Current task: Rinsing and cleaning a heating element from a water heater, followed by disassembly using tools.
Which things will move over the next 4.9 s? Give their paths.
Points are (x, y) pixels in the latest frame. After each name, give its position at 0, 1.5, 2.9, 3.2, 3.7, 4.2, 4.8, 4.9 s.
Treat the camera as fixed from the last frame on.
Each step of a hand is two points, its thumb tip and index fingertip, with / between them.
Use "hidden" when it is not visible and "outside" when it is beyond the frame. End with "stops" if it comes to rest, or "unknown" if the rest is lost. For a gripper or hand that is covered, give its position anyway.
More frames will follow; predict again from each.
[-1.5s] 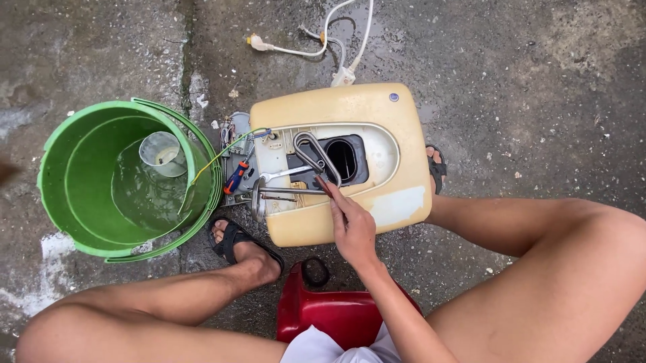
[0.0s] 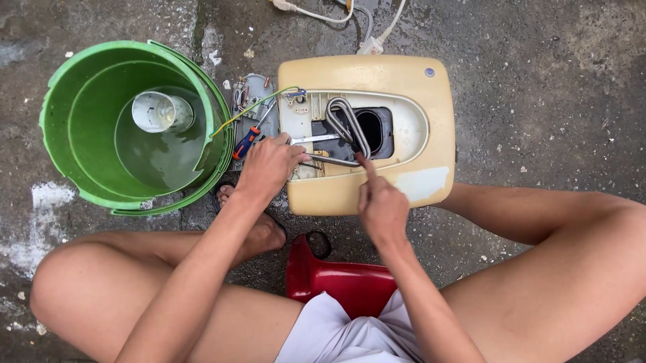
rolled reddish-brown sandpaper: (361, 159) (367, 139) (362, 163) (312, 146) (313, 142) (366, 163) (333, 162) (335, 164)
left hand: (305, 154)/(306, 152) (315, 155)/(315, 157) (298, 129)/(285, 100) (307, 128)/(303, 126) (302, 130)/(303, 141) stops
right hand: (358, 182)/(355, 159) (380, 153)/(364, 143) (369, 185)/(362, 167) (325, 176)/(325, 149) (324, 171)/(323, 145) (382, 183)/(368, 162) (351, 173)/(340, 169) (349, 171)/(340, 167)

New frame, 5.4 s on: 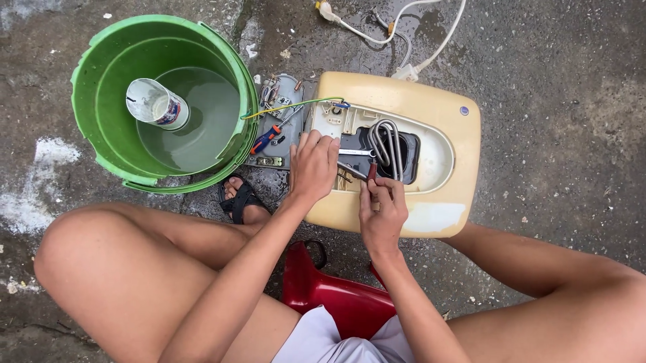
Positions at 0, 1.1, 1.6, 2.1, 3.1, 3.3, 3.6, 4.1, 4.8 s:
rolled reddish-brown sandpaper: (372, 173) (361, 198) (361, 199) (338, 172) (345, 164) (346, 162) (371, 178) (341, 162) (342, 158)
right hand: (367, 186)/(369, 186) (352, 188)/(371, 170) (358, 192)/(371, 169) (329, 167)/(335, 147) (341, 168)/(338, 157) (352, 178)/(342, 166) (375, 190)/(367, 179) (353, 176)/(341, 168) (363, 172)/(349, 160)

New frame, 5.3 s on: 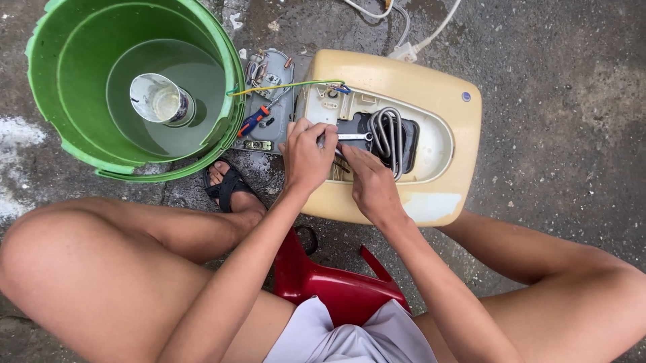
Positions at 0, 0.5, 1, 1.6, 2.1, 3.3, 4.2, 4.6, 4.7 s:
looped metal heating element: (384, 144) (383, 144) (382, 152) (347, 150) (351, 148) (421, 149) (420, 150) (420, 143) (416, 144)
rolled reddish-brown sandpaper: (340, 148) (356, 161) (434, 193) (413, 152) (399, 151) (444, 147) (425, 102) (425, 126) (430, 118)
left hand: (332, 129)/(336, 134) (333, 128)/(335, 132) (340, 131)/(335, 135) (301, 133)/(302, 130) (302, 136)/(304, 131) (389, 132)/(383, 132) (374, 137)/(377, 129) stops
right hand: (362, 166)/(347, 152) (352, 176)/(355, 160) (432, 188)/(434, 179) (419, 161)/(413, 146) (415, 157)/(401, 155) (457, 162)/(453, 144) (446, 125)/(428, 105) (432, 140)/(429, 119) (434, 135)/(435, 115)

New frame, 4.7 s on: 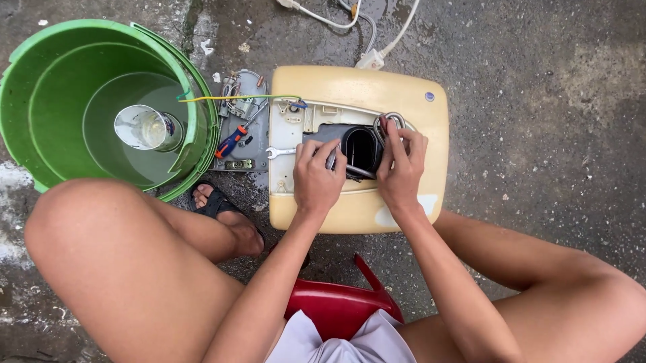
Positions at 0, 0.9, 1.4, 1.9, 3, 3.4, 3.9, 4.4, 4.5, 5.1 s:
looped metal heating element: (378, 152) (386, 156) (360, 180) (379, 184) (400, 180) (401, 178) (403, 162) (402, 161) (402, 161) (406, 167)
rolled reddish-brown sandpaper: (386, 126) (393, 220) (397, 209) (421, 150) (415, 209) (427, 207) (425, 197) (416, 191) (416, 187) (384, 190)
left hand: (336, 152)/(338, 143) (342, 149)/(341, 147) (320, 186)/(318, 194) (373, 243)/(335, 161) (373, 215)/(365, 164) (375, 215)/(367, 168) (373, 202)/(367, 162) (377, 198)/(367, 162) (374, 197)/(368, 165) (373, 211)/(371, 171)
right hand: (393, 141)/(388, 122) (396, 225)/(397, 210) (385, 205)/(397, 186) (411, 160)/(421, 171) (409, 210)/(406, 195) (425, 202)/(425, 193) (420, 204)/(423, 191) (414, 195)/(419, 186) (412, 193)/(417, 186) (395, 201)/(396, 193)

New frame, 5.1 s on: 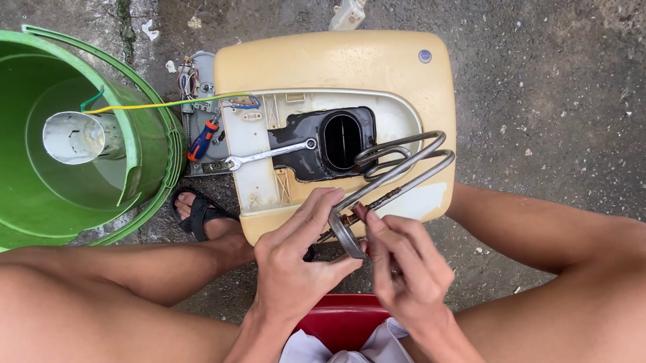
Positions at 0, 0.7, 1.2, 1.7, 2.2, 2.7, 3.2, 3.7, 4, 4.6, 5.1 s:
looped metal heating element: (389, 178) (389, 179) (394, 177) (395, 179) (399, 172) (400, 172) (399, 169) (397, 166) (395, 175) (400, 172) (399, 167)
rolled reddish-brown sandpaper: (362, 214) (375, 211) (393, 198) (373, 215) (400, 191) (427, 200) (433, 201) (382, 196) (371, 209) (382, 201) (394, 182)
left hand: (353, 239)/(339, 196) (356, 246)/(333, 194) (359, 242)/(335, 193) (362, 244)/(345, 188) (363, 241)/(353, 189) (366, 235)/(351, 185) (365, 231)/(352, 180) (365, 231)/(348, 185) stops
right hand: (377, 228)/(378, 216) (391, 224)/(389, 231) (389, 221)/(386, 232) (394, 217)/(392, 226) (394, 219)/(390, 220) (423, 210)/(414, 197) (436, 210)/(447, 219) (398, 212)/(400, 218) (391, 219)/(393, 237) (405, 209)/(412, 235) (395, 213)/(406, 241)

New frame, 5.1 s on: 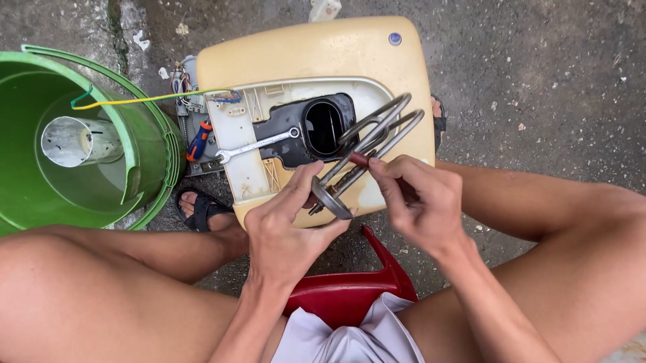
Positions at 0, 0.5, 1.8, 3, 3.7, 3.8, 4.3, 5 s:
looped metal heating element: (366, 147) (368, 146) (369, 147) (390, 142) (388, 148) (384, 145) stops
rolled reddish-brown sandpaper: (361, 161) (345, 180) (340, 179) (373, 151) (357, 169) (369, 154) (367, 157) (353, 168)
left hand: (342, 213)/(319, 168) (347, 213)/(322, 164) (354, 208)/(325, 153) (369, 207)/(346, 155) (364, 205)/(343, 155) stops
right hand: (364, 190)/(377, 215) (369, 182)/(376, 201) (362, 174)/(362, 185) (381, 172)/(373, 172) (382, 171)/(376, 166) (374, 174)/(369, 168) (377, 171)/(368, 167) (378, 168)/(371, 164)

